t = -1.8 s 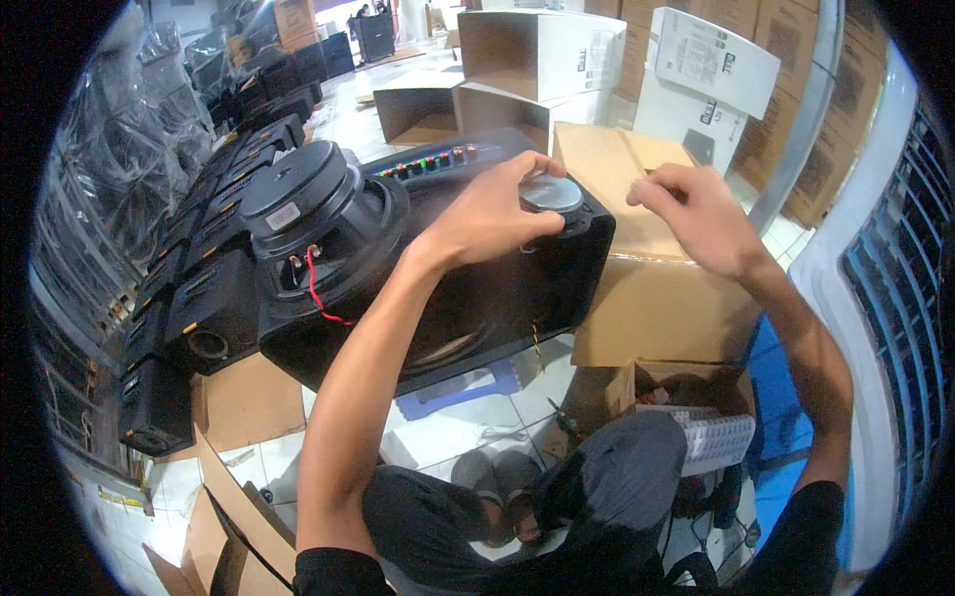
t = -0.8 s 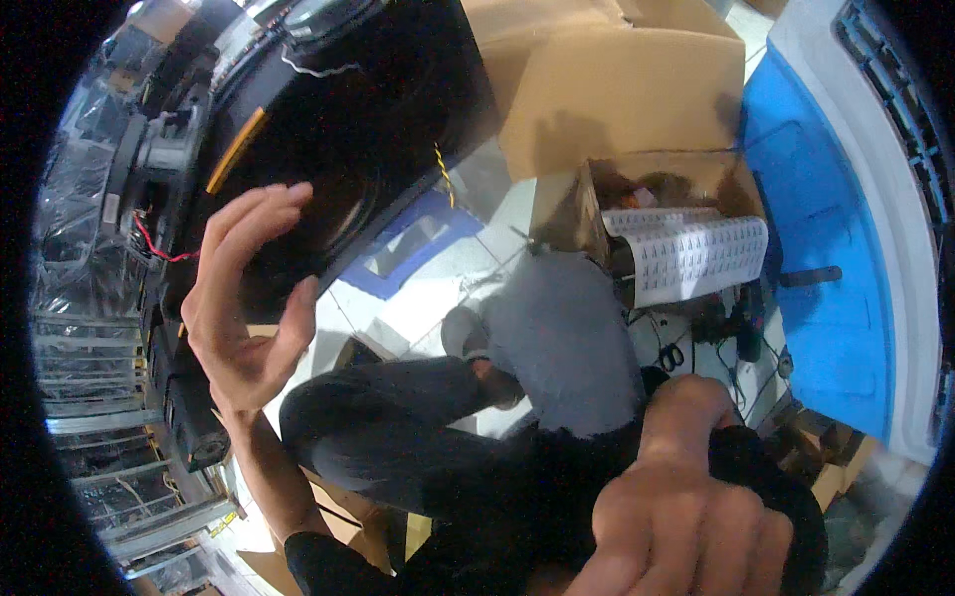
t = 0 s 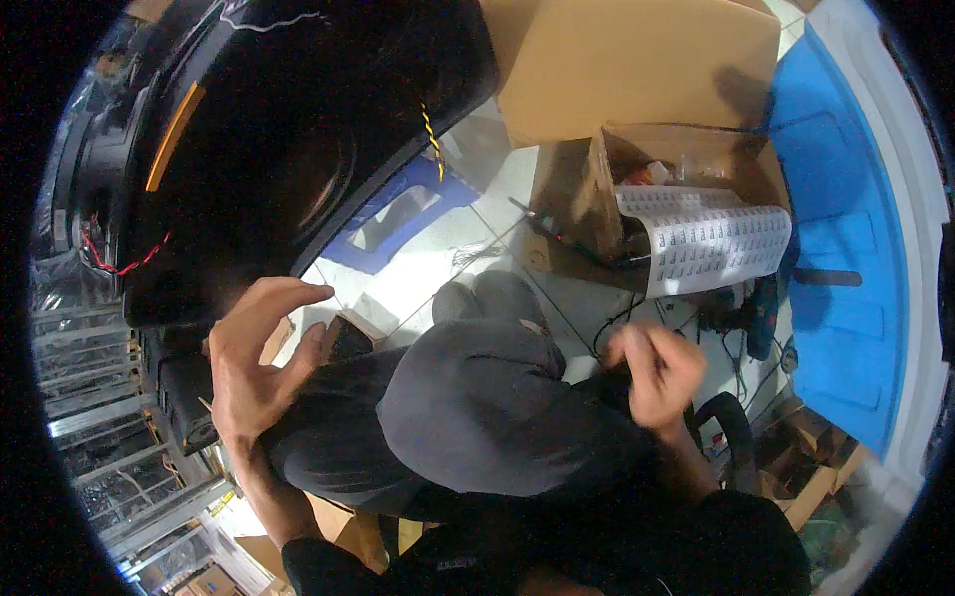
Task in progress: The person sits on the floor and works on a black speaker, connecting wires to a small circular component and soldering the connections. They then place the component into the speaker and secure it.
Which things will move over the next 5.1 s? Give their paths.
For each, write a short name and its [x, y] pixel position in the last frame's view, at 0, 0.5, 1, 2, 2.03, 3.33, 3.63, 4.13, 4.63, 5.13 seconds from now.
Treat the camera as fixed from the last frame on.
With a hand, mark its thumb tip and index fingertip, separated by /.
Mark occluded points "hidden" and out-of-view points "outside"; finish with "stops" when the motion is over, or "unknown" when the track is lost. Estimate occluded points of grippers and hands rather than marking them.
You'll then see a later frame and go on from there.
teal and grey soldering iron: [560, 235] [560, 235] [560, 235] [554, 220] [554, 214] hidden hidden [732, 53] [745, 174] [736, 195]
left hand: [319, 334]/[321, 294] [320, 340]/[324, 306] [332, 350]/[330, 318] [333, 357]/[325, 326] [333, 357]/[325, 326] [508, 201]/[555, 211] [544, 195]/[537, 210] [313, 308]/[330, 273] [467, 287]/[466, 275] [480, 254]/[476, 245]
right hand: [627, 339]/[612, 345] [589, 281]/[591, 264] [590, 274]/[593, 266] [570, 244]/[574, 231] [569, 240]/[573, 228] [620, 233]/[666, 161] [568, 178]/[540, 107] [749, 177]/[739, 114] [792, 324]/[818, 226] [791, 386]/[810, 266]

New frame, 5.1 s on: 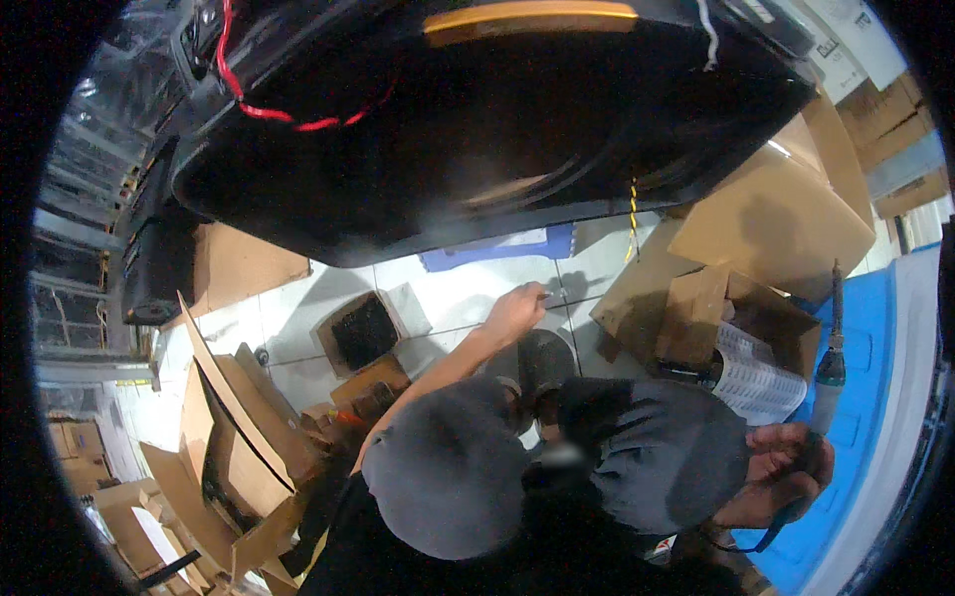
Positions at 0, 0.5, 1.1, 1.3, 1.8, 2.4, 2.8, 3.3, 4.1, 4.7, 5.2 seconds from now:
teal and grey soldering iron: [827, 399] [857, 399] [854, 434] [865, 419] [910, 357] [861, 182] [852, 176] stops
looped bundle of solder wire: [551, 294] [611, 388] hidden hidden hidden hidden hidden hidden hidden hidden hidden
left hand: [541, 307]/[540, 297] [578, 332]/[581, 299] [681, 527]/[672, 510] [686, 498]/[682, 475] [687, 341]/[686, 320] outside outside [802, 3]/outside [818, 20]/outside [816, 24]/outside [817, 24]/outside
right hand: [790, 507]/[823, 442] [772, 465]/[808, 452] [703, 493]/[789, 521] [739, 495]/[808, 495] [868, 472]/[884, 396] [880, 240]/[874, 198] [880, 228]/[864, 192] stops

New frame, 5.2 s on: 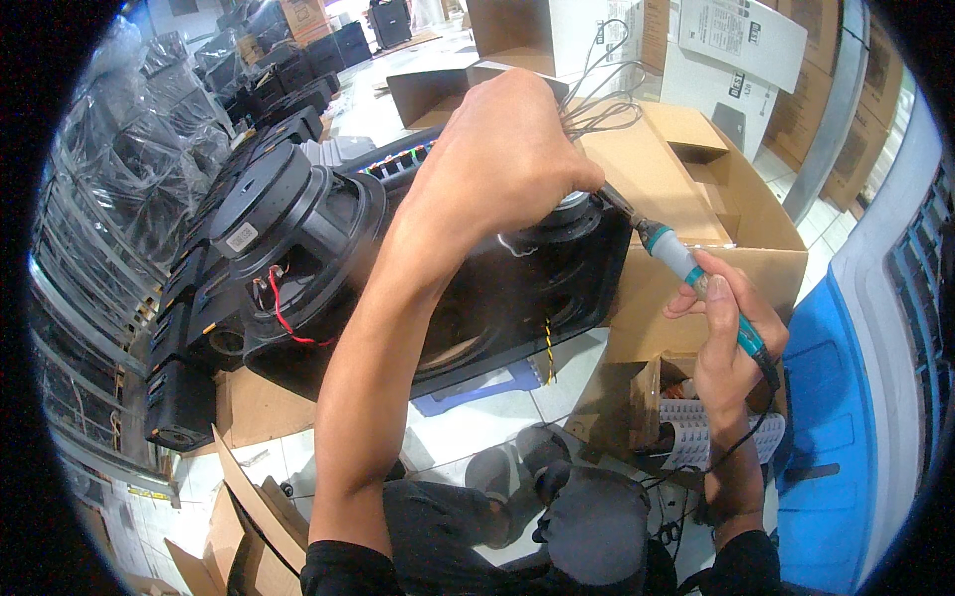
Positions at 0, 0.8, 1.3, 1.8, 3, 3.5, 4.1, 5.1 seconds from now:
teal and grey soldering iron: [671, 253] [674, 248] [682, 245] [685, 244] [720, 253] [578, 276] [559, 277] [563, 281]
looped bundle of solder wire: [591, 101] [602, 104] [624, 109] [623, 100] [413, 146] [446, 213] [469, 212] [492, 213]
left hand: [584, 172]/[536, 161] [582, 171]/[538, 162] [591, 173]/[550, 159] [594, 162]/[554, 151] [446, 177]/[440, 187] [449, 241]/[447, 255] [463, 244]/[459, 263] [479, 252]/[471, 259]
right hand: [716, 279]/[696, 255] [725, 269]/[700, 249] [733, 255]/[704, 243] [738, 251]/[708, 240] [795, 272]/[741, 252] [632, 322]/[613, 284] [602, 319]/[593, 282] [595, 329]/[600, 282]

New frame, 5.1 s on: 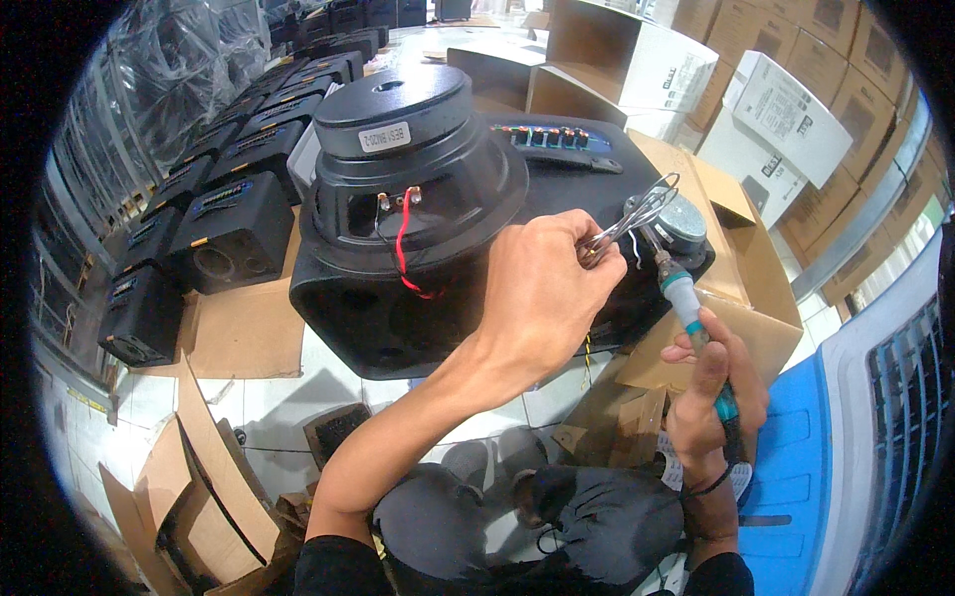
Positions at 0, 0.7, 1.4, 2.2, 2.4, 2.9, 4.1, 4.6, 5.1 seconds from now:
teal and grey soldering iron: [682, 297] [694, 300] [690, 303] [690, 301] [693, 303] [695, 303] [689, 302] [689, 303] [713, 326]
right hand: [705, 341]/[706, 306] [743, 341]/[713, 314] [731, 347]/[714, 312] [727, 338]/[714, 313] [732, 336]/[713, 313] [735, 335]/[717, 312] [724, 340]/[714, 310] [722, 345]/[714, 310] [757, 392]/[728, 346]

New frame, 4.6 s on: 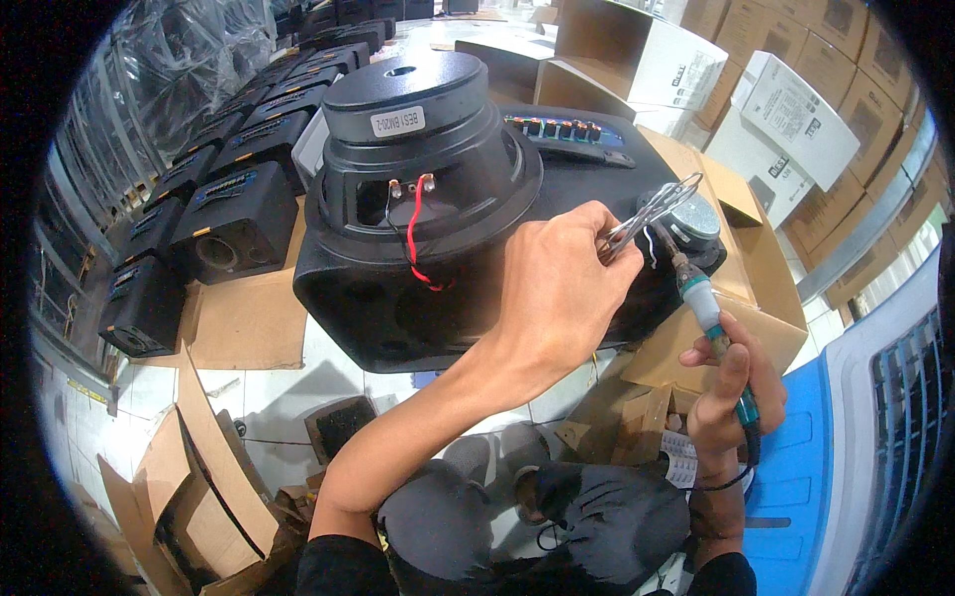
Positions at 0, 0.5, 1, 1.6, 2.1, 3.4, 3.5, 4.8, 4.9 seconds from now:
teal and grey soldering iron: [701, 301] [725, 325] [685, 263] [605, 156] [595, 150] [592, 147] [593, 147] [589, 133] [589, 134]
looped bundle of solder wire: [649, 215] [633, 227] [226, 276] [306, 152] [318, 128] [308, 144] [299, 146] [347, 137] [355, 137]
left hand: [624, 242]/[604, 243] [632, 250]/[619, 250] [297, 275]/[302, 257] [343, 199]/[347, 210] [353, 195]/[353, 206] [353, 198]/[355, 207] [345, 199]/[348, 207] [373, 196]/[373, 205] [376, 197]/[375, 205]
right hand: [733, 344]/[726, 309] [768, 393]/[738, 346] [762, 267]/[699, 252] [680, 119]/[629, 138] [657, 111]/[611, 129] [649, 106]/[604, 125] [649, 107]/[605, 125] [647, 91]/[600, 112] [648, 90]/[601, 114]

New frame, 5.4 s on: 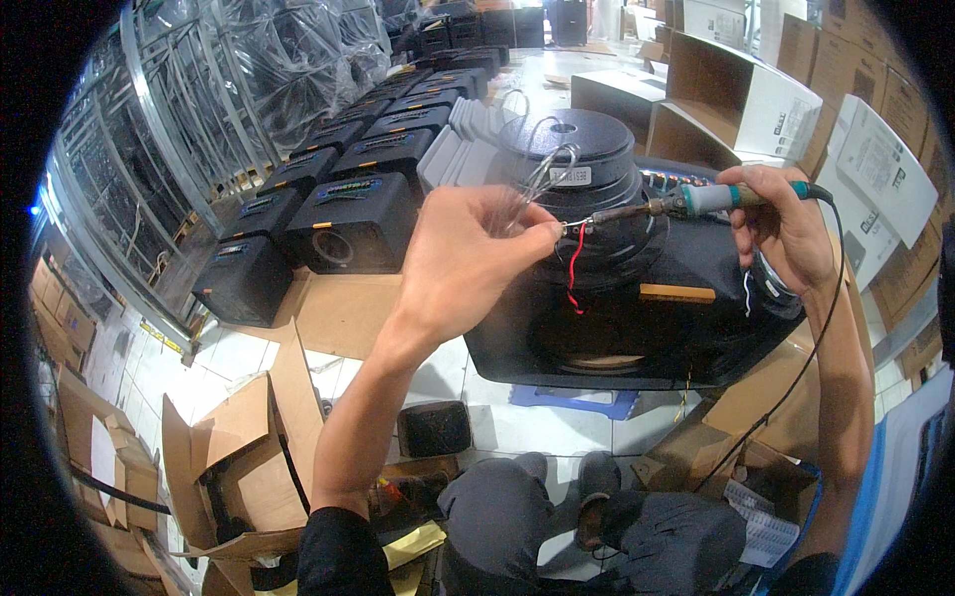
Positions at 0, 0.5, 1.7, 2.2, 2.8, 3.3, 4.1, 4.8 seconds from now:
looped bundle of solder wire: [530, 176] [466, 186] [462, 183] [470, 188] [495, 189] [501, 189] [501, 190] [372, 223]
left hand: [545, 229]/[538, 233] [512, 236]/[506, 241] [514, 229]/[507, 234] [518, 234]/[504, 242] [521, 239]/[515, 251] [527, 239]/[520, 249] [533, 231]/[525, 245] [407, 230]/[407, 270]

